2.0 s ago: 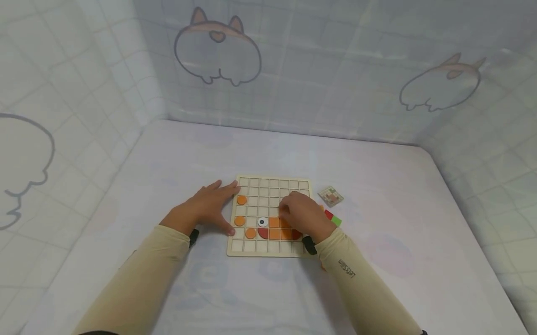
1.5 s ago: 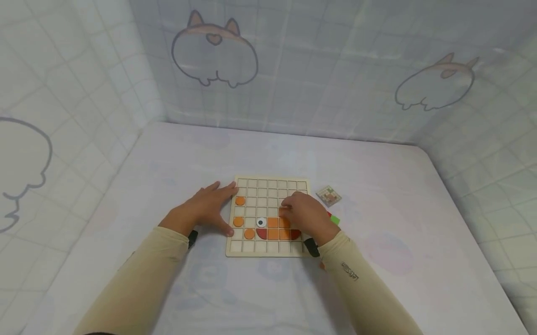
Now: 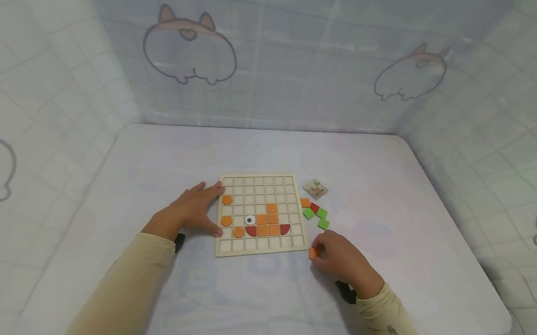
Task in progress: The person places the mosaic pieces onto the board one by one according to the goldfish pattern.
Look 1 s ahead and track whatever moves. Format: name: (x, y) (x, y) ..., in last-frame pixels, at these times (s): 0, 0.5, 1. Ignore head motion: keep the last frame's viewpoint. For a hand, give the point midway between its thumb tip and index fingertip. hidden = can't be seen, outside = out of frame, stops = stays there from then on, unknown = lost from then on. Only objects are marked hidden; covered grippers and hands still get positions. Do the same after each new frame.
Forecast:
orange square tile: (315, 253) (283, 223) (261, 209)
right hand: (308, 259) (278, 230) (255, 212)

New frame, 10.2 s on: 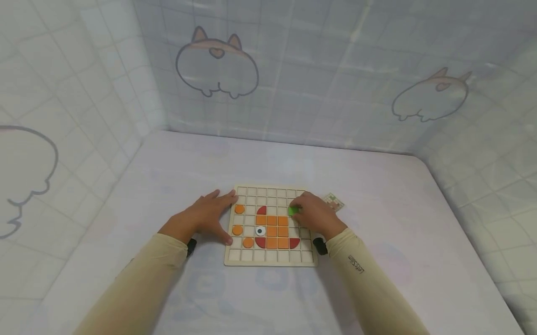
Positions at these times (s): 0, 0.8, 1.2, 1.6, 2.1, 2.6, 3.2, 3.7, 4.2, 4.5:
green square tile: hidden hidden (334, 241) (335, 241) (326, 229) (305, 211) stops
right hand: (285, 214) (305, 229) (326, 243) (328, 247) (320, 231) (299, 214) (300, 215) (321, 225) (331, 235) (330, 235)

